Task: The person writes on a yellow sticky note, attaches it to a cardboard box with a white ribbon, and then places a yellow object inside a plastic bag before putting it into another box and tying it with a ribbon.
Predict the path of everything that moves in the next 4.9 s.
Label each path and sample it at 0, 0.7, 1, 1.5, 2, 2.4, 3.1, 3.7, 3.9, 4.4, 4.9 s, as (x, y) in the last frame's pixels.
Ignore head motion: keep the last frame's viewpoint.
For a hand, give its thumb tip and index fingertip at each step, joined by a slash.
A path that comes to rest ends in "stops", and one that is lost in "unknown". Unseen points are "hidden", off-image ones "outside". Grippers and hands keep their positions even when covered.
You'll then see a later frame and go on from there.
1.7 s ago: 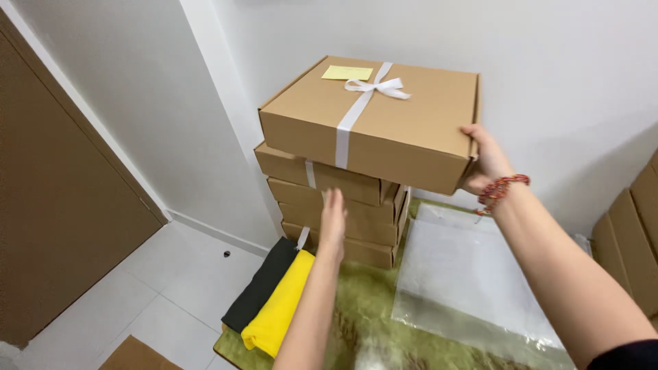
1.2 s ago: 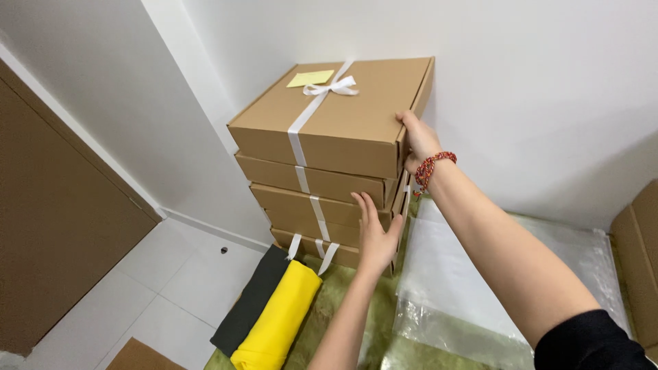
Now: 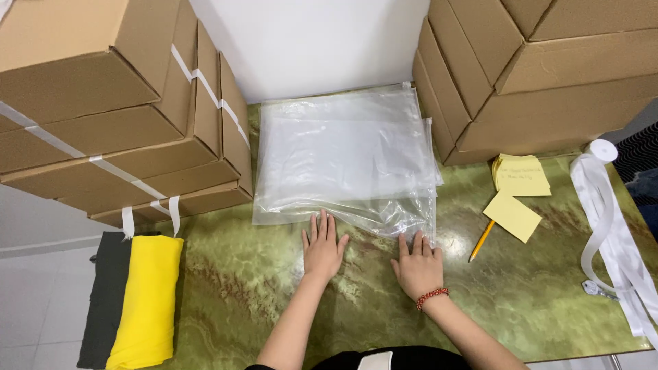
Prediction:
clear plastic zip bag: (344, 177) (351, 200) (349, 201) (331, 209) (326, 210) (326, 208) (355, 181) (361, 197) (363, 197) (363, 188) (368, 177)
left hand: (348, 236)/(332, 217) (343, 246)/(328, 221) (336, 237)/(327, 220) (394, 231)/(395, 231) (405, 246)/(408, 230) (411, 238)/(405, 238) (303, 250)/(297, 254) (355, 250)/(352, 245) (379, 255)/(373, 246) (359, 255)/(362, 252) (344, 242)/(355, 215)
right hand: (391, 261)/(401, 236) (435, 216)/(449, 205) (400, 237)/(404, 238) (395, 249)/(385, 248) (414, 230)/(412, 241) (413, 228)/(416, 237) (451, 202)/(457, 213) (454, 211)/(455, 219) (456, 209)/(457, 217) (457, 209)/(462, 219) (384, 230)/(384, 240)

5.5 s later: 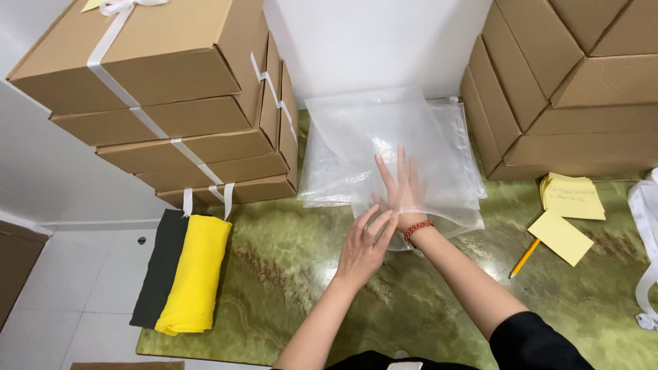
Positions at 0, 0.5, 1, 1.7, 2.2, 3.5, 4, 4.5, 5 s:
clear plastic zip bag: (391, 164) (394, 181) (384, 187) (383, 186) (383, 186) (403, 173) (404, 186) (400, 177) (392, 178)
rolled yellow cloth: (195, 273) (195, 273) (222, 269) (305, 257) (449, 222) (432, 236) (408, 186) (391, 176) (360, 123)
left hand: (381, 231)/(397, 215) (251, 239)/(235, 224) (235, 262)/(201, 282) (308, 266)/(281, 254) (435, 230)/(421, 214) (378, 236)/(397, 201) (393, 265)/(415, 250) (360, 241)/(359, 241) (348, 246)/(354, 230)
right hand: (374, 194)/(376, 155) (380, 243)/(378, 206) (379, 243)/(379, 237) (382, 243)/(374, 243) (472, 208)/(437, 211) (438, 208)/(426, 223) (411, 174)/(396, 182) (387, 175)/(381, 176) (356, 125)/(352, 124)

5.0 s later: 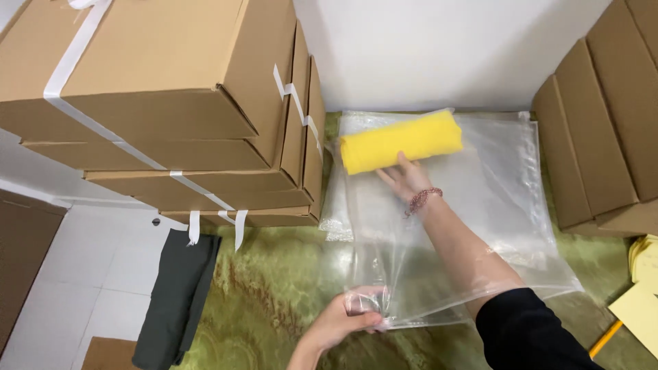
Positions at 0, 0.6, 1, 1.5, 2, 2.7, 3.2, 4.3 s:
clear plastic zip bag: (437, 221) (422, 218) (422, 223) (422, 223) (422, 223) (422, 223) (423, 223) (410, 217)
left hand: (381, 320)/(387, 291) (365, 286)/(363, 292) (367, 293)/(330, 267) (401, 207)/(395, 180) (380, 247)/(364, 224) (365, 331)/(353, 297) (369, 330)/(367, 326) (343, 326)/(343, 326)
right hand: (398, 150)/(392, 145) (442, 315)/(431, 308) (463, 231)/(458, 214) (396, 204)/(396, 180) (458, 222)/(470, 201) (478, 293)/(488, 268) (373, 340)/(368, 326) (491, 306)/(491, 298)

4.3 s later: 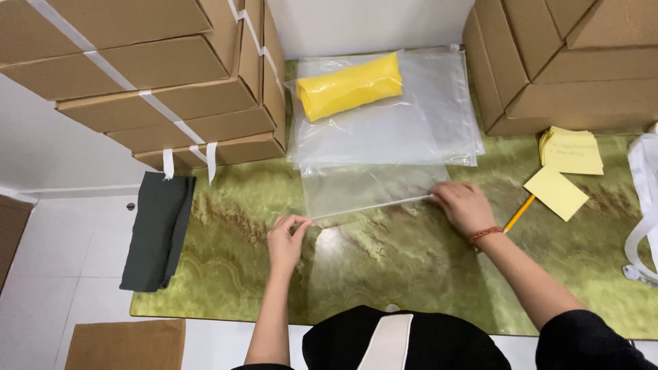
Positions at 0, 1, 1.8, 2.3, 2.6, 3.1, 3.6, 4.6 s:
clear plastic zip bag: (365, 142) (372, 154) (384, 136) (389, 185) (396, 199) (397, 195) (395, 201) (395, 194)
rolled yellow cloth: (350, 86) (350, 86) (383, 123) (383, 162) (391, 179) (391, 177) (390, 191) (392, 189)
left hand: (309, 225)/(308, 225) (303, 150)/(302, 155) (310, 143)/(315, 146) (327, 219)/(324, 220) (326, 233)/(321, 236) (338, 161)/(328, 171) (343, 168)/(334, 175) (325, 146)/(323, 138)
right hand: (431, 196)/(432, 192) (427, 118)/(428, 128) (483, 132)/(481, 135) (460, 201)/(463, 206) (471, 223)/(477, 231) (429, 144)/(437, 155) (430, 161)/(435, 163) (456, 138)/(462, 128)

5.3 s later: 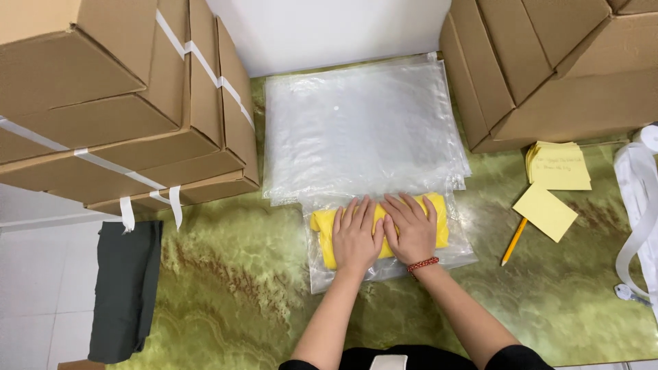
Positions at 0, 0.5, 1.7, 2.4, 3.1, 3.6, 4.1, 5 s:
clear plastic zip bag: (386, 238) (385, 235) (396, 260) stops
rolled yellow cloth: (379, 229) (380, 225) (388, 245) stops
plain cardboard mailer box: (632, 6) (632, 6) (632, 6) outside outside (398, 134) (403, 164) (376, 116)
left hand: (381, 219)/(375, 202) (383, 217)/(375, 198) (414, 165)/(415, 127) (379, 146)/(382, 109) (285, 116)/(247, 78) (278, 171)/(289, 173) (288, 168)/(291, 172) (274, 186)/(274, 181)
right hand: (386, 215)/(381, 203) (386, 209)/(383, 199) (594, 21)/outside outside (408, 125)/(367, 124) (430, 177)/(405, 162) (438, 203)/(412, 196) (407, 30)/outside

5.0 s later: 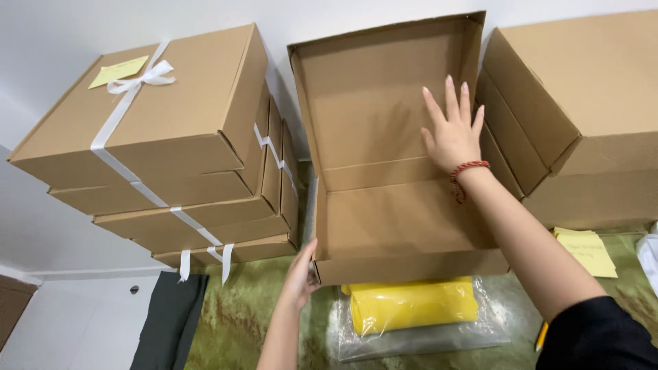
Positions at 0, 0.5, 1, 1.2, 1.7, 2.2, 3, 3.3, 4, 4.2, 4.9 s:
clear plastic zip bag: (419, 313) (419, 313) (410, 312) (406, 315) (403, 318) (411, 336) outside outside outside outside (393, 226)
rolled yellow cloth: (411, 305) (411, 305) (403, 300) (397, 304) (391, 308) (405, 325) outside outside outside (423, 352) (389, 228)
plain cardboard mailer box: (401, 190) (393, 181) (395, 182) (396, 182) (387, 179) (390, 180) (387, 192) stops
left hand: (317, 240)/(314, 239) (302, 231)/(304, 225) (313, 234)/(302, 225) (313, 234)/(304, 226) (312, 235)/(328, 247) (317, 249)/(331, 259) (383, 341)/(358, 331) (387, 350)/(354, 332) (371, 357)/(357, 340) (356, 316)/(341, 297) (351, 229)/(344, 233)
right hand: (424, 131)/(424, 90) (503, 271)/(511, 281) (441, 282)/(455, 283) (439, 287)/(453, 284) (450, 301)/(451, 283) outside/(459, 328) outside/(515, 355) outside outside/(511, 365) (514, 336)/(507, 314) (446, 225)/(448, 216)

